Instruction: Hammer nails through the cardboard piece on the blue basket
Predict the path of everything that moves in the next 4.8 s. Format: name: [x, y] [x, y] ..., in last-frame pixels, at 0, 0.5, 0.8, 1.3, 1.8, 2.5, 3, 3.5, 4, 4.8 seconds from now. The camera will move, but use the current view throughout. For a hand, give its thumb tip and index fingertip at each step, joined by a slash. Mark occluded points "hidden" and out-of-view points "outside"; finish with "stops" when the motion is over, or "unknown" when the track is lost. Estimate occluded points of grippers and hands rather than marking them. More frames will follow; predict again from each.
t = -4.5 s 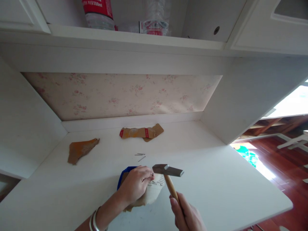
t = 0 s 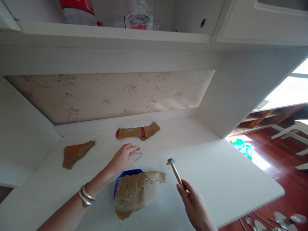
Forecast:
wooden-handled hammer: [177, 175] [173, 173] [172, 173] [171, 178] [174, 174] [176, 169] [161, 172] [160, 173] [166, 170] [149, 183]
large perforated cardboard piece: [138, 192] [138, 192] [138, 192] [138, 192] [138, 192] [138, 191] [129, 193] [133, 193] stops
thin metal nail: [137, 150] [149, 172] [149, 171] [150, 173] [150, 173] [121, 168] [122, 169] [137, 172] [138, 173] [137, 175]
left hand: [135, 150]/[140, 149] [151, 173]/[151, 176] [150, 172]/[152, 174] [151, 174]/[155, 176] [151, 174]/[155, 175] [130, 165]/[132, 166] [124, 170]/[127, 171] [137, 173]/[140, 176] [137, 174]/[140, 178] [137, 176]/[140, 180]
right hand: [178, 185]/[177, 186] [174, 184]/[173, 185] [174, 183]/[172, 183] [176, 189]/[168, 192] [166, 182]/[172, 193] [164, 170]/[171, 178] [149, 173]/[157, 180] [150, 173]/[156, 179] [160, 173]/[164, 186] [146, 194]/[154, 205]

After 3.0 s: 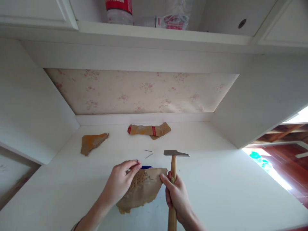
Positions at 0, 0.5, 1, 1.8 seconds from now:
wooden-handled hammer: [174, 172] [173, 173] [180, 172] [162, 181]
thin metal nail: [138, 163] [151, 169] [151, 169] [150, 171]
left hand: [140, 164]/[142, 166] [151, 170]/[154, 172] [151, 170]/[153, 175] [150, 172]/[153, 176]
right hand: [162, 172]/[169, 179] [163, 172]/[168, 179] [175, 173]/[178, 187] [160, 191]/[167, 203]

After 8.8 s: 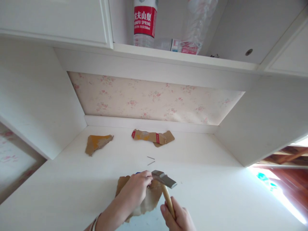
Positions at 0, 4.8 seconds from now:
thin metal nail: [151, 158] [148, 169]
left hand: [149, 180]/[155, 187] [151, 173]/[151, 177]

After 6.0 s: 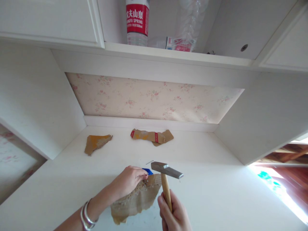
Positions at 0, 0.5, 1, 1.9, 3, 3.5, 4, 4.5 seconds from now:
wooden-handled hammer: [165, 184] [167, 182] [168, 189] [165, 189] [168, 194] [181, 189] [179, 190] [182, 190]
large perforated cardboard piece: [136, 199] [136, 199] [136, 199] [136, 199] [136, 199] [145, 202] [149, 200] [149, 201]
thin metal nail: [146, 176] [144, 174] [147, 179] [146, 181] [148, 182] [158, 179] [157, 183] [156, 183]
left hand: [149, 176]/[148, 184] [147, 174]/[146, 178] [149, 180]/[147, 185] [148, 181]/[147, 189] [147, 183]/[149, 189] [158, 180]/[159, 188] [159, 184]/[160, 190] [158, 183]/[160, 191]
right hand: [160, 194]/[162, 207] [161, 190]/[164, 203] [162, 197]/[166, 211] [161, 197]/[161, 209] [162, 206]/[164, 219] [170, 190]/[170, 196] [167, 188]/[173, 200] [181, 194]/[179, 212]

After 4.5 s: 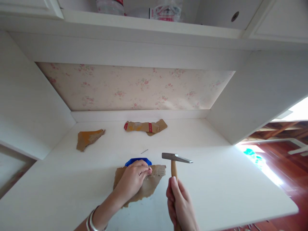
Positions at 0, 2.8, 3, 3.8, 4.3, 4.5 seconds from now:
wooden-handled hammer: [174, 173] hidden [162, 184] [161, 182] [166, 183] [181, 182]
left hand: [151, 170]/[153, 177] [153, 176]/[153, 177] [153, 177]/[153, 167] [154, 178]/[150, 161] [151, 176]/[151, 163] [145, 163]/[147, 163]

